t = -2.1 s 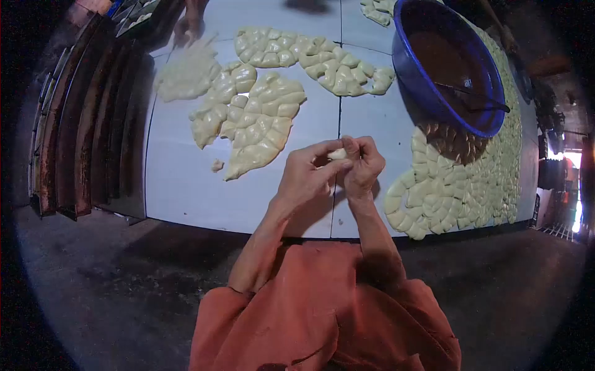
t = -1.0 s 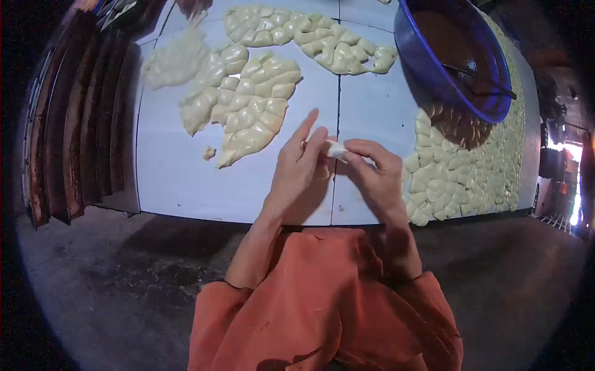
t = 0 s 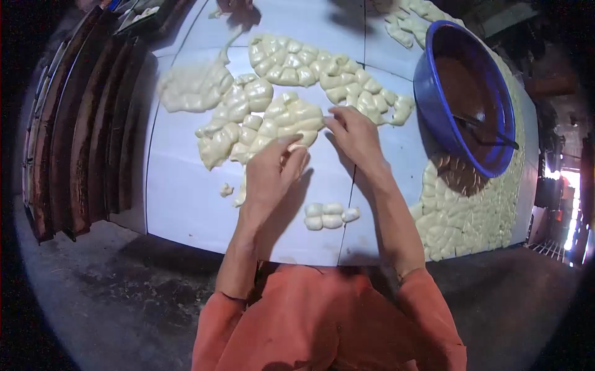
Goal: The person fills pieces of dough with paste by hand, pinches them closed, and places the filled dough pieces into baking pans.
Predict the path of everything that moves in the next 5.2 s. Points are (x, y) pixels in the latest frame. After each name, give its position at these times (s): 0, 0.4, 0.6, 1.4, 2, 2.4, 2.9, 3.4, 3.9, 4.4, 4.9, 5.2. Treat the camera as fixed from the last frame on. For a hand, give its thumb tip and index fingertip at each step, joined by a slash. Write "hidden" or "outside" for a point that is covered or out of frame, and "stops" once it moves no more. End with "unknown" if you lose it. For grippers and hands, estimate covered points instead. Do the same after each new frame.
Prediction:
small filled dough piece: hidden (323, 116) (311, 114) (300, 97) (330, 95) (336, 98) (371, 97) (390, 129) (468, 133) (456, 129) (428, 151) (386, 150)
left hand: (301, 150)/(298, 136) (302, 105)/(309, 96) (288, 92)/(288, 76) (285, 104)/(278, 85) (293, 104)/(278, 78) (328, 109)/(325, 101) (339, 129)/(322, 79) (383, 125)/(368, 96) (429, 169)/(410, 117) (401, 170)/(395, 152) (418, 140)/(429, 146) (373, 142)/(373, 138)
right hand: (330, 118)/(335, 110) (322, 116)/(326, 113) (318, 111)/(325, 103) (296, 83)/(299, 81) (331, 87)/(333, 80) (336, 100)/(342, 94) (379, 95)/(368, 79) (386, 131)/(391, 120) (483, 128)/(479, 121) (457, 126)/(452, 125) (444, 133)/(439, 125) (384, 161)/(394, 136)

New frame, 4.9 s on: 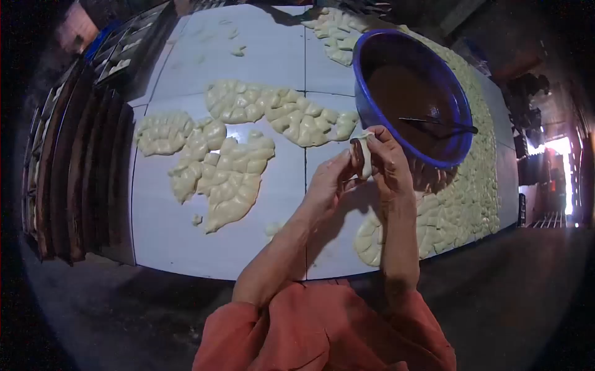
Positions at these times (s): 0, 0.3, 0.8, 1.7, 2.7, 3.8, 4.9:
small filled dough piece: (362, 156) (322, 163) (300, 176) (302, 200) (306, 220) stops
small filled dough piece: hidden hidden hidden hidden (258, 151) (271, 141) (278, 133)
left hand: (345, 148)/(362, 151) (306, 158)/(309, 156) (294, 157)/(298, 156) (297, 191)/(299, 190) (248, 196)/(238, 179) (252, 149)/(248, 143) (258, 134)/(264, 133)
right hand: (371, 135)/(366, 130) (316, 173)/(322, 149) (300, 184)/(299, 170) (305, 192)/(310, 181) (277, 149)/(278, 145) (272, 126)/(273, 123) (276, 140)/(274, 129)

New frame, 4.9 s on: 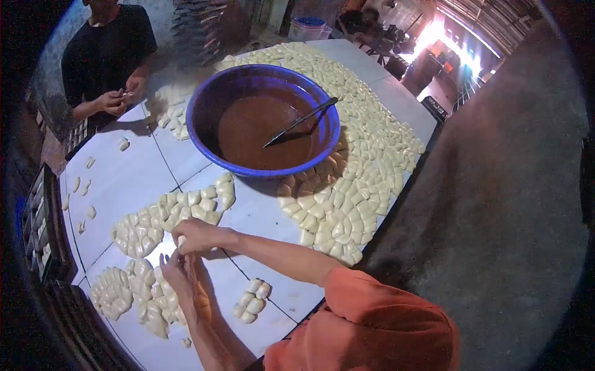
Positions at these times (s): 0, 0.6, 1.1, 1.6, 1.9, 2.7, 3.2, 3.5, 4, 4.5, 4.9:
small filled dough piece: (181, 241) (204, 223) (222, 222) (252, 178) (266, 160) (227, 248) (232, 272) (226, 265) (240, 269) (270, 280) (266, 277)
left hand: (172, 248)/(176, 243) (195, 249)/(166, 229) (216, 239)/(197, 224) (258, 230)/(228, 212) (235, 256)/(224, 244) (218, 252)/(222, 247) (213, 260)/(218, 256) (226, 267)/(224, 257) (234, 269)/(237, 263) (266, 295)/(253, 279) (241, 295)/(220, 280)
right hand: (184, 247)/(177, 239) (205, 223)/(197, 213) (219, 230)/(215, 215) (252, 158)/(247, 158) (264, 159)/(265, 154) (229, 248)/(223, 235) (231, 273)/(223, 265) (233, 268)/(227, 263) (237, 269)/(234, 259) (270, 274)/(266, 269) (228, 262)/(222, 252)

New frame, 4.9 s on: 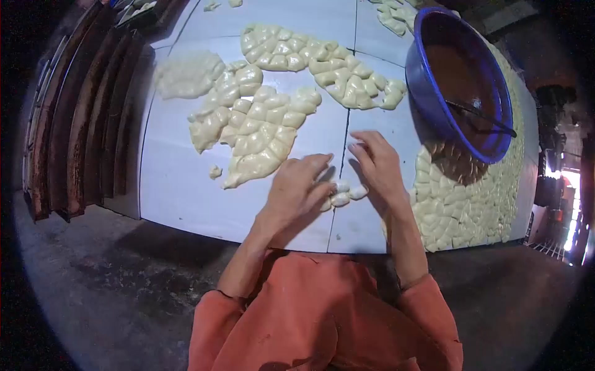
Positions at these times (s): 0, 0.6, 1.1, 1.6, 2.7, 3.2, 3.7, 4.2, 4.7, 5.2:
small filled dough piece: (308, 98) (314, 98) (321, 99) (376, 92) (462, 108) (468, 114) (386, 127) (364, 139) (369, 145) (362, 167)
left hand: (331, 184)/(330, 152) (310, 108)/(301, 94) (321, 110)/(312, 80) (327, 115)/(314, 87) (420, 155)/(414, 126) (433, 139)/(429, 134) (378, 123)/(378, 119) (366, 117)/(364, 116) (366, 136)/(373, 130) (357, 153)/(350, 139)
right hand: (352, 146)/(354, 133) (320, 90)/(319, 87) (318, 97)/(316, 96) (383, 93)/(372, 82) (465, 95)/(463, 93) (471, 92)/(467, 87) (383, 141)/(392, 117) (369, 148)/(367, 127) (375, 133)/(380, 129) (373, 171)/(374, 154)

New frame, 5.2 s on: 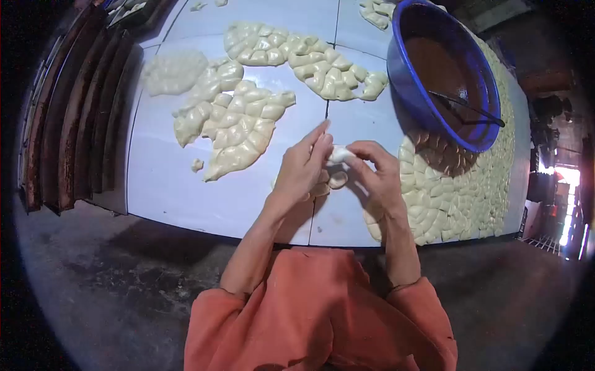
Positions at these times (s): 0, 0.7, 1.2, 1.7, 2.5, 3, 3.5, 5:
small filled dough piece: (338, 155) (335, 178) hidden hidden hidden hidden hidden hidden
bunch of filled dough buns: (321, 184) (321, 184) (309, 187) (290, 193) hidden hidden hidden hidden
left hand: (332, 141)/(327, 129) (325, 191)/(326, 169) (297, 213)/(288, 164) (292, 194)/(290, 175) unknown
right hand: (350, 158)/(350, 142) (338, 196)/(336, 166) (326, 210)/(323, 159) (305, 193)/(303, 176) unknown

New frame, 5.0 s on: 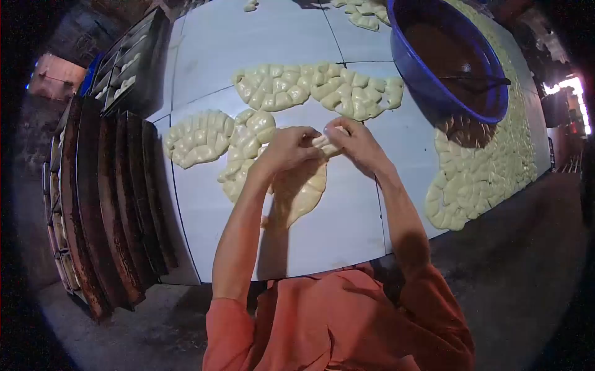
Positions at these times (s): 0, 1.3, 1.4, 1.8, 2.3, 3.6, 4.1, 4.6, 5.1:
small filled dough piece: (327, 143) (387, 150) (393, 141) (385, 149) (440, 123) (367, 149) (349, 174) (353, 180) (357, 207)
left hand: (318, 147)/(316, 132) (343, 156)/(340, 148) (352, 160)/(342, 134) (377, 151)/(370, 145) (442, 149)/(412, 97) (355, 145)/(356, 138) (342, 153)/(343, 150) (349, 178)/(353, 168) (350, 193)/(356, 187)
right hand: (332, 135)/(328, 128) (377, 149)/(373, 146) (405, 136)/(395, 128) (387, 145)/(388, 135) (456, 107)/(449, 100) (364, 158)/(366, 136) (348, 185)/(346, 164) (358, 172)/(366, 164) (360, 203)/(363, 193)

